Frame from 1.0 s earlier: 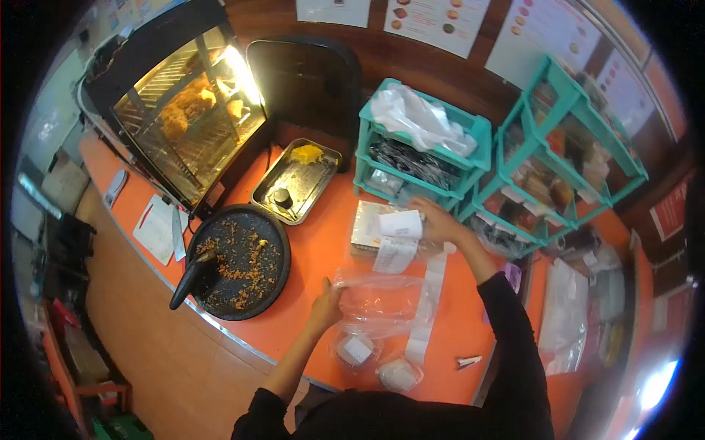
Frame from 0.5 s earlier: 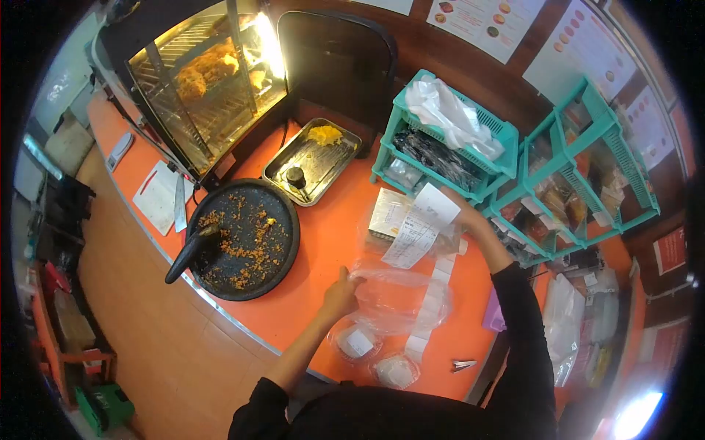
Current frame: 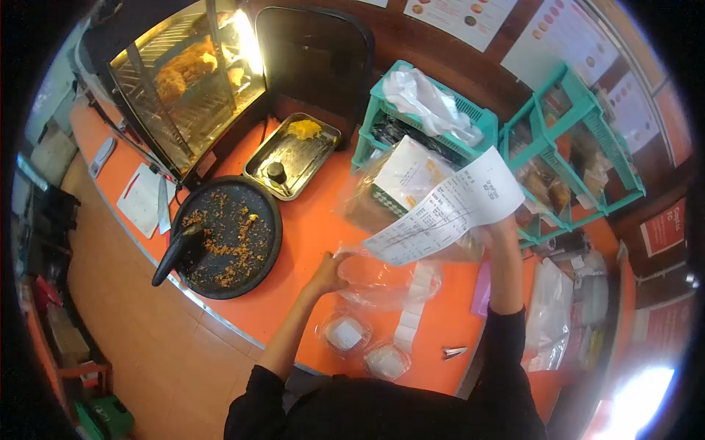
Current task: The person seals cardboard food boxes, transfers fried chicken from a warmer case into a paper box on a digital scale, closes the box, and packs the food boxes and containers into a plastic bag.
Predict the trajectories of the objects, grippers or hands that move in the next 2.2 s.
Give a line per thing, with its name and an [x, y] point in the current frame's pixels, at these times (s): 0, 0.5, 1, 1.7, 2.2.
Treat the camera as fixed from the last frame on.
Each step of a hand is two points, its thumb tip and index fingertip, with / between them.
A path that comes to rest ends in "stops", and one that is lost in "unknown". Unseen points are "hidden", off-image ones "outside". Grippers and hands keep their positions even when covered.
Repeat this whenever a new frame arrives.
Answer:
plastic-wrapped food boxes with receipt: [419, 200] [393, 270] [384, 267] stops
clear plastic bag: [388, 282] [352, 296] [352, 288] [394, 307] [374, 300]
left hand: [345, 282]/[353, 254] [338, 288]/[348, 247] [334, 287]/[343, 228] [335, 305]/[348, 293] [354, 314]/[347, 298]
right hand: [480, 179]/[474, 166] [440, 254]/[428, 249] [413, 271]/[415, 247] [429, 316]/[427, 303] [380, 328]/[396, 312]

